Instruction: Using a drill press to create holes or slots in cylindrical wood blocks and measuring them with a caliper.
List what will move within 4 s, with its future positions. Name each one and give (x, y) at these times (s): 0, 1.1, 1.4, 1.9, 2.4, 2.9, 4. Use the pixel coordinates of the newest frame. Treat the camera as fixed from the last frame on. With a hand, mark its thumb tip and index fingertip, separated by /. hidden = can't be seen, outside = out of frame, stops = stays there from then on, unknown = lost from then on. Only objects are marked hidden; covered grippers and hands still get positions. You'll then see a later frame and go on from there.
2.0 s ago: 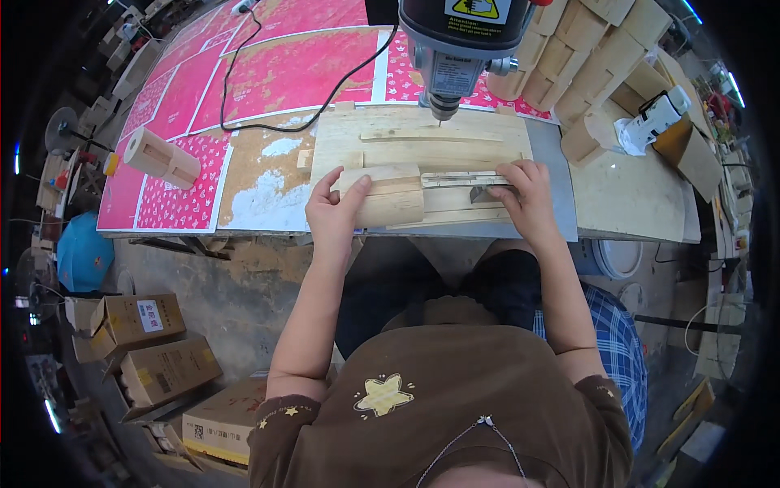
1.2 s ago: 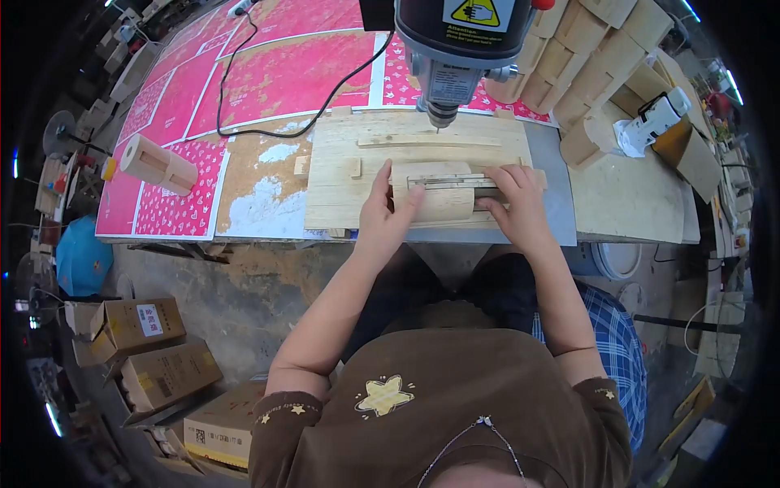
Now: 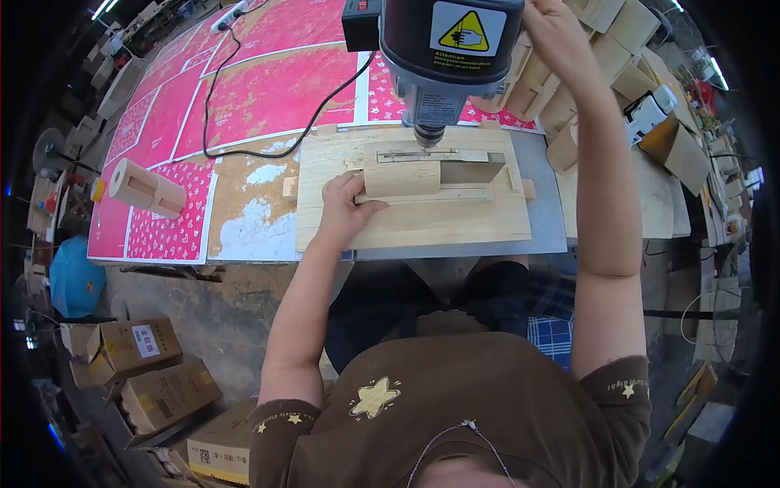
slotted cylindrical wood block: (401, 173) (403, 171) (431, 171) (445, 162) (445, 159) (443, 159) (416, 215)
wooden jig with metal guide strip: (461, 172) (462, 171) (484, 171) (493, 165) (496, 164) (495, 164) (471, 212)
drill press feed lever with red knob: (536, 10) (554, 82) (536, 15) (522, 153) (574, 56) hidden (526, 14)
left hand: (383, 209)/(376, 183) (385, 209)/(380, 180) (408, 206)/(401, 173) (422, 200)/(411, 178) (424, 200)/(416, 169) (435, 192)/(416, 172) (391, 202)/(382, 221)
right hand: outside/(502, 1) (540, 66)/(545, 82) (507, 8)/(519, 30) (512, 149)/(500, 137) (568, 53)/(560, 54) (510, 128)/(507, 103) (481, 212)/(481, 191)

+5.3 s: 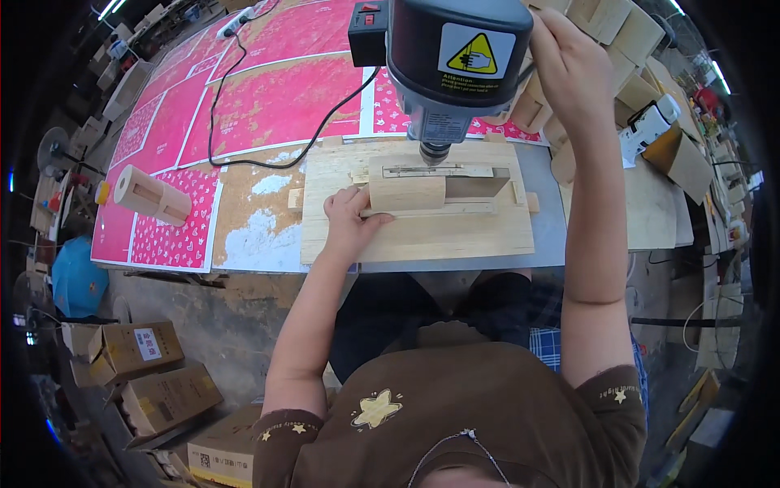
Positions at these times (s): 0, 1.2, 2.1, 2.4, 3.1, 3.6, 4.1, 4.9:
slotted cylindrical wood block: (407, 185) (433, 184) (434, 187) (434, 187) (307, 241) (367, 240) (430, 219) (407, 183)
wooden jig with metal guide strip: (466, 185) (489, 185) (490, 186) (491, 186) (448, 226) (459, 232) (481, 217) (466, 183)
drill press feed lever with red knob: (551, 44) (533, 30) (565, 78) (538, 27) stops
left hand: (389, 222)/(380, 194) (411, 217)/(401, 191) (415, 218)/(405, 193) (419, 216)/(406, 191) (283, 231)/(287, 239) (347, 223)/(344, 241) (395, 201)/(402, 217) (389, 219)/(380, 189)
right hand: (528, 23)/(530, 34) (511, 4)/(520, 24) (534, 57)/(534, 59) (507, 78)/(510, 64) (489, 226)/(487, 206) (489, 231)/(485, 213) (486, 218)/(485, 197) (545, 78)/(552, 66)

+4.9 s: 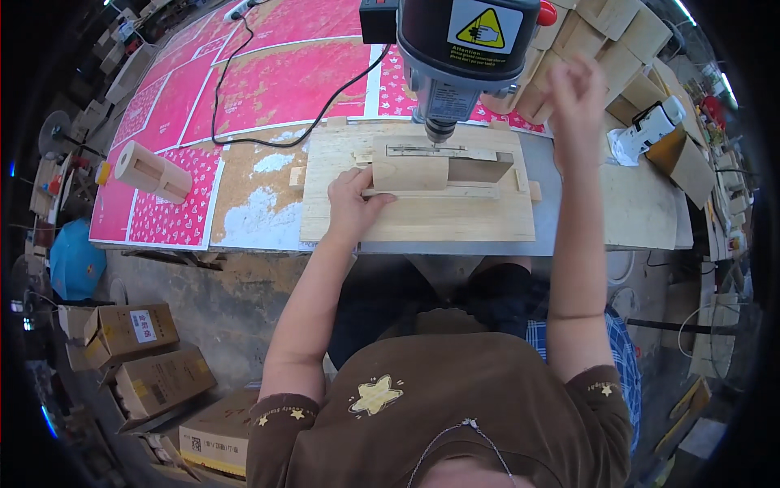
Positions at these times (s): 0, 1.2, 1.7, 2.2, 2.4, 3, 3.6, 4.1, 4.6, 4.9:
slotted cylindrical wood block: (409, 166) (421, 167) (437, 167) (438, 168) (438, 167) (403, 179) (339, 221) (126, 163) (115, 146) (112, 148)
wooden jig with metal guide strip: (469, 168) (479, 170) (493, 171) (491, 171) (494, 171) (469, 181) (449, 207) (443, 203) stops
drill press feed lever with red knob: (546, 15) (569, 72) (546, 137) (530, 155) (560, 27) (545, 15) stops
left hand: (391, 200)/(382, 170) (398, 199)/(392, 177) (413, 198)/(407, 175) (413, 199)/(407, 175) (421, 201)/(408, 171) (384, 204)/(375, 186) (322, 205)/(318, 216) (133, 162)/(113, 160) (114, 133)/(105, 139) (99, 123)/(79, 133)
right hand: (552, 66)/(559, 56) (545, 52)/(551, 59) (533, 124)/(531, 135) (518, 147)/(513, 148) (537, 8)/(543, 19) (494, 180)/(498, 161) (486, 202)/(493, 180) (492, 204)/(499, 179) (494, 211)/(501, 186) (487, 212)/(494, 188)

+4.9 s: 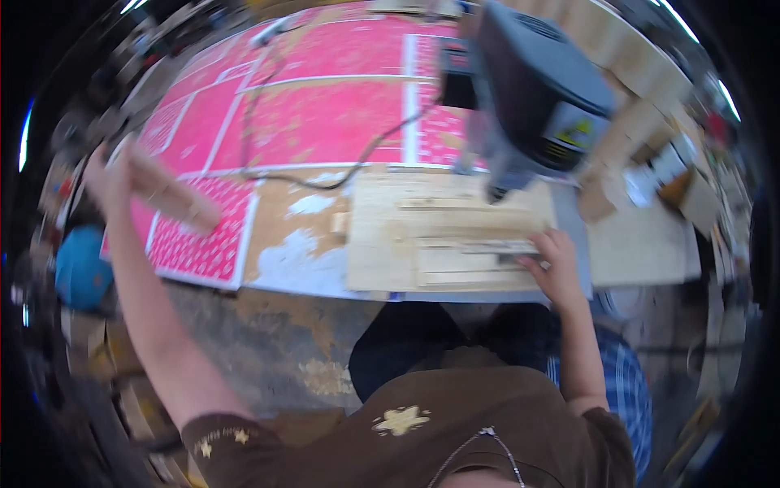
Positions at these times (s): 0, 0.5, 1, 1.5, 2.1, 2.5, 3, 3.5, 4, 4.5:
slotted cylindrical wood block: (602, 195) (596, 194) (591, 251) (406, 292) (417, 261) (469, 247) (451, 216) (448, 217) (447, 218) (463, 219)
wooden jig with metal guide strip: (490, 256) (516, 259) (516, 259) (516, 259) (496, 257) (516, 248) (499, 222) (505, 221) (505, 223) (519, 224)
drill press feed lever with red knob: (600, 91) (600, 91) (600, 91) (600, 91) (600, 91) (600, 91) (600, 91) (604, 90) (566, 228) (619, 119)
left hand: (124, 139)/(101, 145) (360, 269)/(354, 268) (486, 308)/(480, 260) (392, 292)/(362, 254) (410, 247)/(384, 233) (458, 258)/(428, 227) (430, 249)/(424, 219) (430, 249)/(425, 224) (428, 249)/(423, 228) (443, 249)/(437, 223)
right hand: (522, 263)/(530, 240) (594, 188)/(620, 178) (600, 291)/(637, 228) (508, 305)/(529, 243) (514, 254)/(522, 233) (517, 251)/(527, 227) (501, 223)/(507, 197) (579, 53)/(568, 71) (546, 216)/(545, 206) (599, 90)/(598, 106)

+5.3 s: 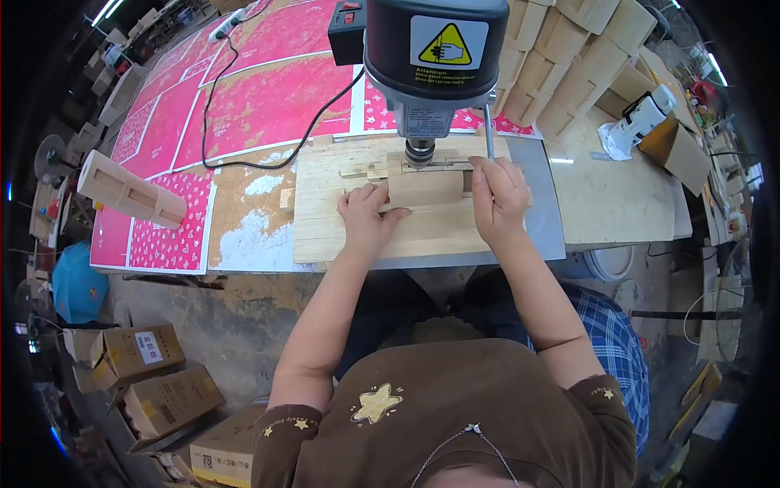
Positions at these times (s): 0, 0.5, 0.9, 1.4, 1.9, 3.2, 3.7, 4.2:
slotted cylindrical wood block: (425, 182) (423, 181) (408, 185) (343, 222) (425, 204) (396, 182) (397, 182) (426, 179)
wooden jig with metal guide strip: (468, 182) (481, 180) (462, 183) (440, 205) (475, 202) (456, 181) (457, 181) (483, 179)
drill press feed lever with red knob: (492, 174) (515, 11) (519, 16) (519, 16) (519, 16) (538, 125) (504, 174) (534, 23)
left hand: (404, 213)/(395, 188) (405, 214)/(395, 190) (387, 210)/(383, 192) (317, 211)/(316, 231) (408, 234)/(385, 203) (375, 218)/(370, 188) (375, 218)/(369, 188) (402, 215)/(394, 181)
right hand: (474, 171)/(471, 165) outside (472, 182)/(475, 167) (470, 202)/(475, 188) (479, 203)/(477, 177) (523, 108)/(523, 113) (488, 162)/(485, 162) (517, 3)/(512, 18)

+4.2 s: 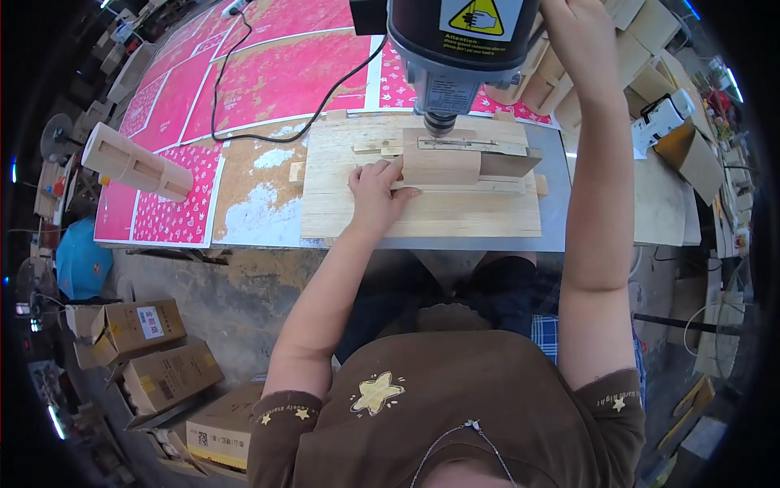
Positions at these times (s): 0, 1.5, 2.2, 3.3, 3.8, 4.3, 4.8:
slotted cylindrical wood block: (441, 160) (434, 163) (384, 207) (418, 158) (419, 158) (418, 158) (440, 158)
wooden jig with metal guide strip: (498, 163) (484, 167) (455, 202) (474, 163) (479, 162) (477, 162) (499, 164)
drill press feed lever with red knob: (562, 10) (550, 0) (550, 0) (550, 0) (577, 55) (515, 150) (559, 2)
left hand: (414, 195)/(408, 160) (412, 192)/(398, 171) (361, 187)/(358, 207) (395, 197)/(384, 159) (393, 195)/(383, 159) (393, 196)/(385, 159) (413, 194)/(406, 161)
right hand: outside/(539, 3) (489, 162)/(491, 142) (480, 200)/(481, 177) (499, 141)/(500, 108) (550, 24)/(556, 40) (500, 147)/(495, 121) outside

